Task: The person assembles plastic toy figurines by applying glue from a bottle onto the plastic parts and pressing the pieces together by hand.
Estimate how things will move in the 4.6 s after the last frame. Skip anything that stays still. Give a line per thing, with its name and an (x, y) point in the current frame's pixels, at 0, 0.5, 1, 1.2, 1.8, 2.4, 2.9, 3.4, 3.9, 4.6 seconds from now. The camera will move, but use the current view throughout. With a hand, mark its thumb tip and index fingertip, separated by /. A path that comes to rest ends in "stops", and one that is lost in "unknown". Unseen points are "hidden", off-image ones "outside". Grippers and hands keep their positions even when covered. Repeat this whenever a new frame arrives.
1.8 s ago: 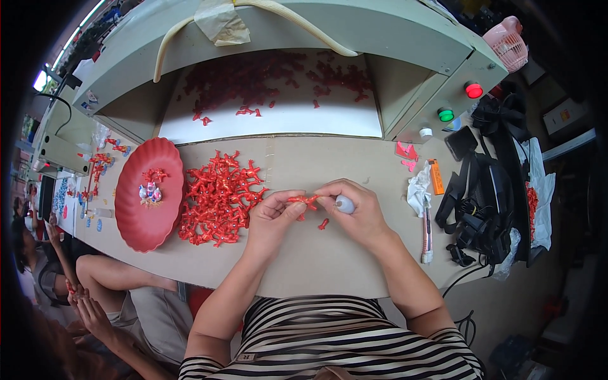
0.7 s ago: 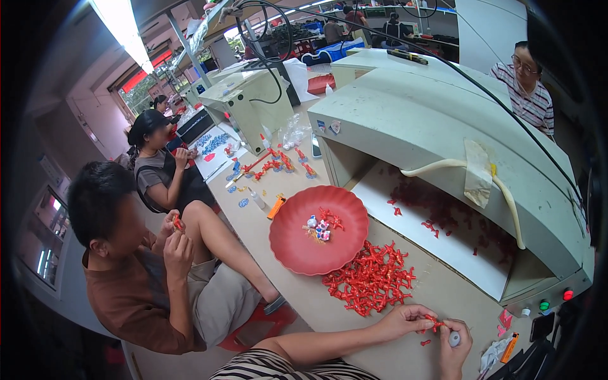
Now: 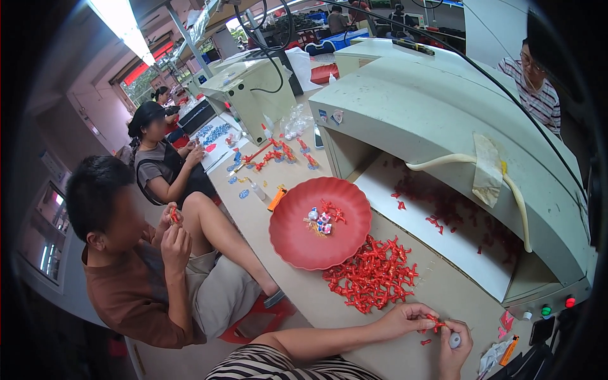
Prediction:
left hand: (431, 326)/(439, 318) (432, 325)/(439, 319) (432, 324)/(439, 318) (433, 323)/(440, 318) (432, 323)/(440, 318) (432, 324)/(439, 319) (431, 325)/(439, 319) (422, 320)/(429, 313) (420, 323)/(426, 316) (432, 324)/(439, 319)

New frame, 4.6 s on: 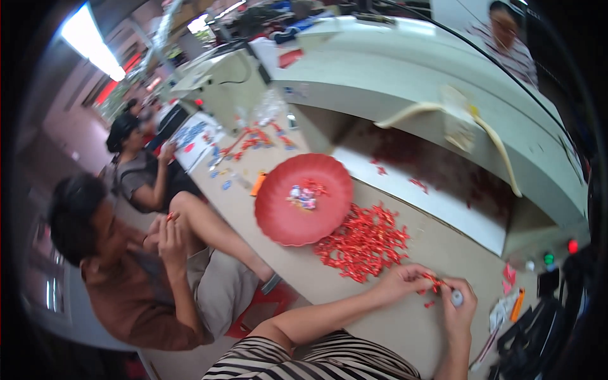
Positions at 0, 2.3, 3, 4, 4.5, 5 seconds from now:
white glue bottle: (457, 298) (460, 292) (450, 292) stops
red plastic figurine: (433, 281) (435, 277) (425, 277) (425, 271) stops
left hand: (429, 283)/(434, 278) (433, 279)/(437, 274) (417, 279)/(424, 271) (416, 262)/(426, 276) (418, 268)/(425, 274) (422, 268)/(425, 276)
right hand: (446, 288)/(447, 286) (448, 283)/(449, 279) (438, 284)/(441, 278) (434, 287)/(435, 279) stops

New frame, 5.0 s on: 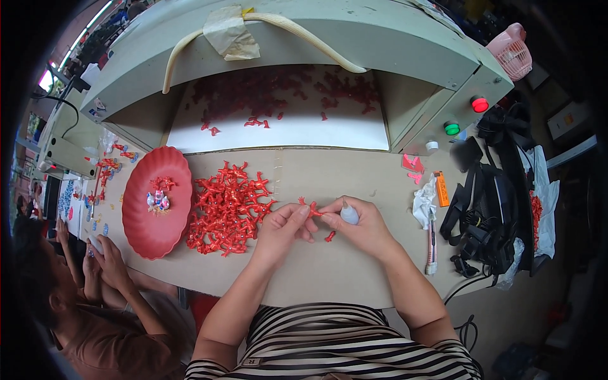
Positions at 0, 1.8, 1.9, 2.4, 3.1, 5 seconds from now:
white glue bottle: (349, 214) (371, 188) (370, 187) (367, 177) (368, 195) (354, 210)
left hand: (305, 209)/(314, 215) (317, 124)/(317, 116) (309, 120)/(309, 110) (297, 107)/(298, 105) (301, 219)/(300, 202) (306, 221)/(312, 209)
right hand: (328, 219)/(326, 215) (354, 185)/(360, 175) (354, 185)/(360, 174) (355, 186)/(364, 175) (366, 198)/(366, 193) (345, 215)/(356, 208)

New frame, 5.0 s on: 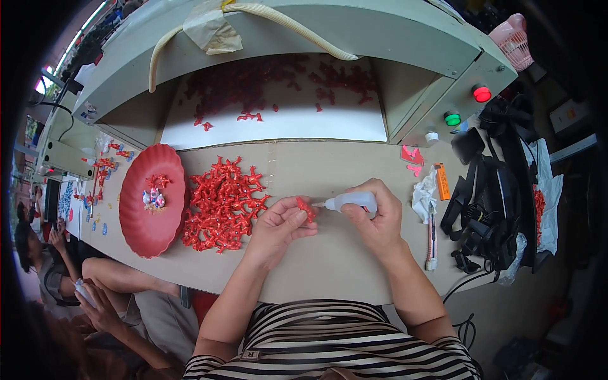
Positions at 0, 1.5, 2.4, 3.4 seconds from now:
white glue bottle: (351, 202) (351, 204) (351, 203) (364, 191)
right hand: (342, 208)/(354, 201) (341, 210)/(352, 200) (341, 208)/(353, 200) (354, 196)/(363, 187)

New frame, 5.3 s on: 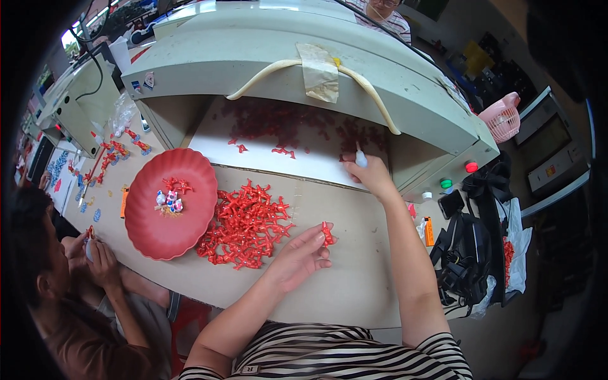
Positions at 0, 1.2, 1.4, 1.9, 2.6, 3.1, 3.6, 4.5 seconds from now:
white glue bottle: (361, 159) (298, 155) (304, 151) (358, 225) (352, 234) (353, 236) (355, 246) (354, 244)
red plastic figurine body: hidden (331, 237) (329, 235) (314, 225) (316, 229) (319, 231) (322, 231) (325, 232)
small red plastic limb: hidden hidden hidden (334, 218) (328, 232) (327, 232) (329, 235) (333, 235)
right hand: (351, 170)/(353, 164) (296, 159)/(297, 150) (301, 159)/(302, 153) (345, 221)/(337, 214) (336, 238)/(327, 230) (338, 237)/(331, 231) (340, 243)/(340, 233) (340, 244)/(341, 235)

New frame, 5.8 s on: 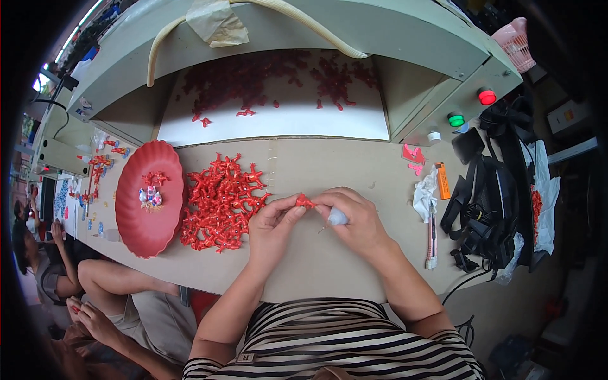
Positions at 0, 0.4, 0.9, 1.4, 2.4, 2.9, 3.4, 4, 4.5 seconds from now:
white glue bottle: (337, 217) (351, 215) (349, 209) (343, 213) (337, 217) (337, 218) (337, 219) (351, 213) (350, 205)
red plastic figurine body: (303, 201) (318, 202) (315, 200) (309, 203) (303, 206) (302, 205) (303, 208) (318, 202) (315, 196)
small red plastic limb: (312, 205) (326, 206) (324, 202) (318, 204) (311, 208) (311, 208) (311, 210) (326, 204) (323, 198)
right hand: (321, 212)/(319, 202) (333, 209)/(331, 202) (334, 206)/(330, 199) (328, 209)/(325, 202) (322, 215)/(319, 205) (321, 214)/(318, 205) (322, 216)/(319, 207) (334, 209)/(333, 204) (335, 203)/(331, 198)

